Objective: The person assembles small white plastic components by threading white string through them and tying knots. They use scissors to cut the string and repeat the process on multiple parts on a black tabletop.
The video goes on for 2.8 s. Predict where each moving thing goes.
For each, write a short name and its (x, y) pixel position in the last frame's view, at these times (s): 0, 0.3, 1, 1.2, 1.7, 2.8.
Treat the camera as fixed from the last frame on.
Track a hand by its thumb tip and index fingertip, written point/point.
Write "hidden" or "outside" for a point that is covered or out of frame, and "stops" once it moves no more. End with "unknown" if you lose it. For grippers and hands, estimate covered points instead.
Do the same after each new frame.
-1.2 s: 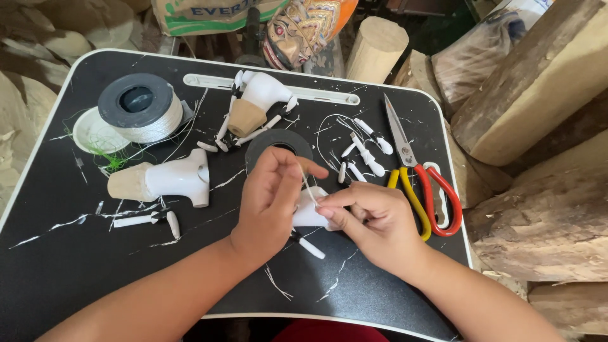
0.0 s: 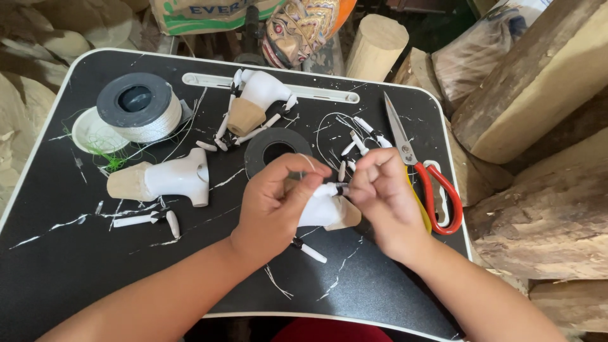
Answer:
white puppet torso with tan base and jointed arms: (323, 210) (321, 208) (322, 214) (319, 216) (313, 214) (323, 228)
piece of white string: (309, 163) (333, 179) (326, 193) (322, 192) (302, 177) (307, 178)
left hand: (317, 175)/(324, 174) (312, 164)/(319, 164) (310, 171)/(317, 177) (307, 168)/(315, 175) (298, 158)/(304, 167) (302, 166)/(310, 173)
right hand: (354, 189)/(358, 165) (371, 181)/(366, 183) (353, 207)/(350, 189) (352, 206)/(346, 193) (352, 222)/(351, 216) (361, 208)/(350, 189)

